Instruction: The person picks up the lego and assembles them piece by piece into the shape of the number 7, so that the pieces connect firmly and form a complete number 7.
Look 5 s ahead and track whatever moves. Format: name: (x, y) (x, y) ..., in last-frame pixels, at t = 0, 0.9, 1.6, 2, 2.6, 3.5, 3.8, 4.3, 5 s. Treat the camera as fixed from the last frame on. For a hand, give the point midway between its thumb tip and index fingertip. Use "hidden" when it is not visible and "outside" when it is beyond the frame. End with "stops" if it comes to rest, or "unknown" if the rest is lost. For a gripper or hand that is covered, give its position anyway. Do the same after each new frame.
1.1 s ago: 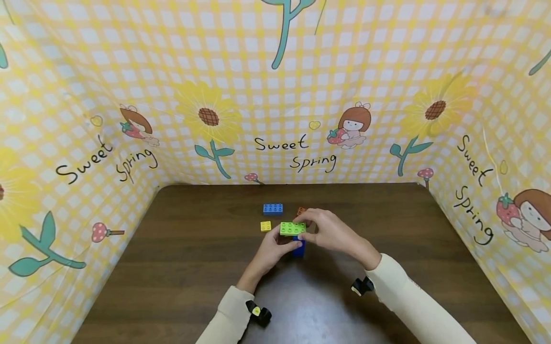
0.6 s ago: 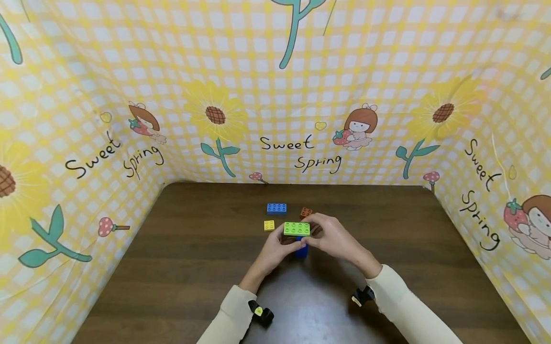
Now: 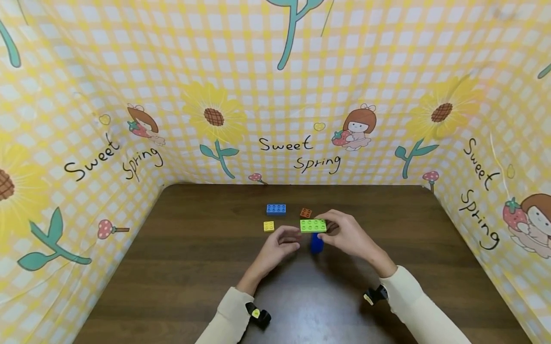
dark blue lego tower with green top: (314, 229) (350, 218) stops
left hand: (290, 236) (274, 235) (261, 226) (257, 216) (256, 209) (257, 207) (257, 206) (260, 205) (264, 212)
right hand: (306, 227) (342, 215) (347, 214) (347, 214) (336, 213) (276, 229) (270, 226) (261, 228) (270, 234)

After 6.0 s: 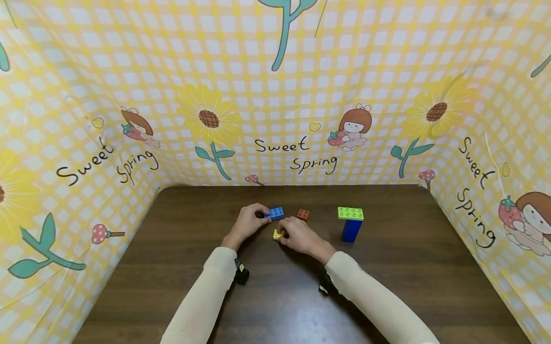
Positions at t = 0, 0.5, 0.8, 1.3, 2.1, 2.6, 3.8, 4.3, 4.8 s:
light blue lego brick: (274, 213) (274, 216) (276, 216) (279, 211) (283, 209) (286, 206) (290, 204) stops
small yellow lego brick: (278, 234) (280, 234) (285, 231) (289, 225) (290, 221) (289, 217) (287, 213) stops
left hand: (262, 216) (262, 216) (265, 213) (266, 210) (268, 208) (269, 205) (276, 208) stops
right hand: (270, 236) (271, 233) (274, 229) (279, 224) (283, 219) (284, 216) (282, 212) (284, 212) (279, 208)

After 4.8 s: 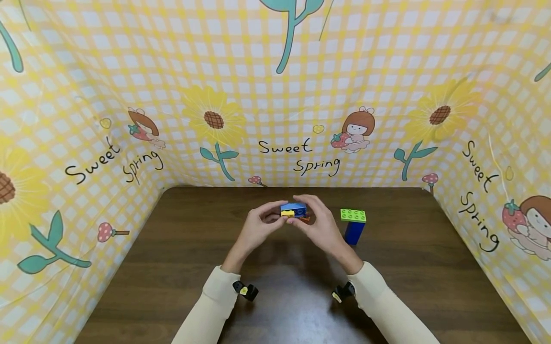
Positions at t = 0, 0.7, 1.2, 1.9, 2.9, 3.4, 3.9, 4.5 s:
right hand: (282, 208) (282, 213) (282, 214) (281, 216) (282, 217) (286, 219) (309, 213) (340, 203)

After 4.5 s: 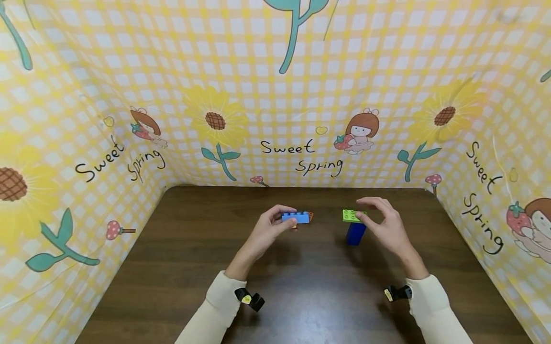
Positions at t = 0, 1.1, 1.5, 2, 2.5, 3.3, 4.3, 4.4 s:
dark blue lego tower with green top: (355, 221) (350, 224) (340, 228) (326, 227) (317, 229) stops
left hand: (287, 215) (285, 219) (287, 219) (291, 217) (291, 218) (293, 219) (299, 224) (299, 223)
right hand: (347, 207) (342, 220) (332, 224) (317, 224) (307, 225) stops

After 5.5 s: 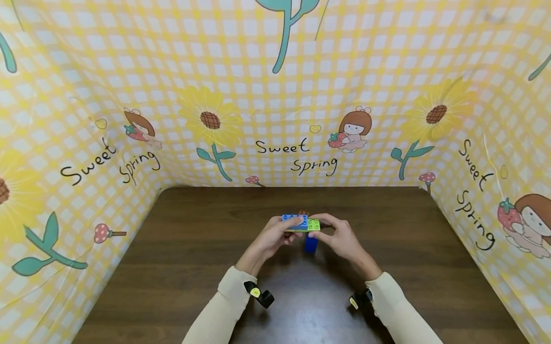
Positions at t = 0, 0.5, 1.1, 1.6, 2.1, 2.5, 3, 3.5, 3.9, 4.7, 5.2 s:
small orange lego brick: (304, 213) (304, 213) (304, 213) (304, 213) (304, 213) (304, 213) (303, 215) hidden hidden hidden (294, 207)
left hand: (293, 222) (293, 222) (292, 222) (281, 209) (279, 206) (286, 206) (296, 216) (295, 219) (298, 220) (293, 220) (288, 209)

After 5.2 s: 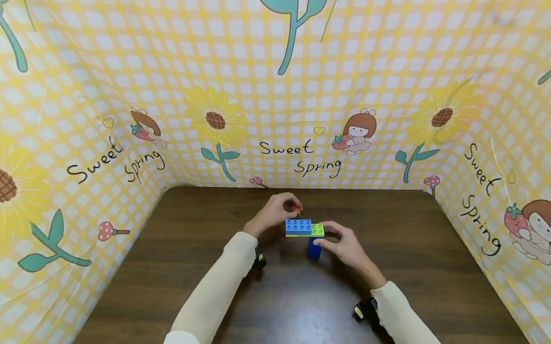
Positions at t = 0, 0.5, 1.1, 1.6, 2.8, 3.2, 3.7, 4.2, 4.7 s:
dark blue lego tower with green top: (313, 233) (313, 232) (314, 233) (314, 233) (314, 244) stops
small orange lego brick: (297, 208) (295, 201) (299, 199) (308, 203) (321, 226) stops
left hand: (291, 210) (289, 203) (292, 202) (301, 206) (313, 227) (312, 228) stops

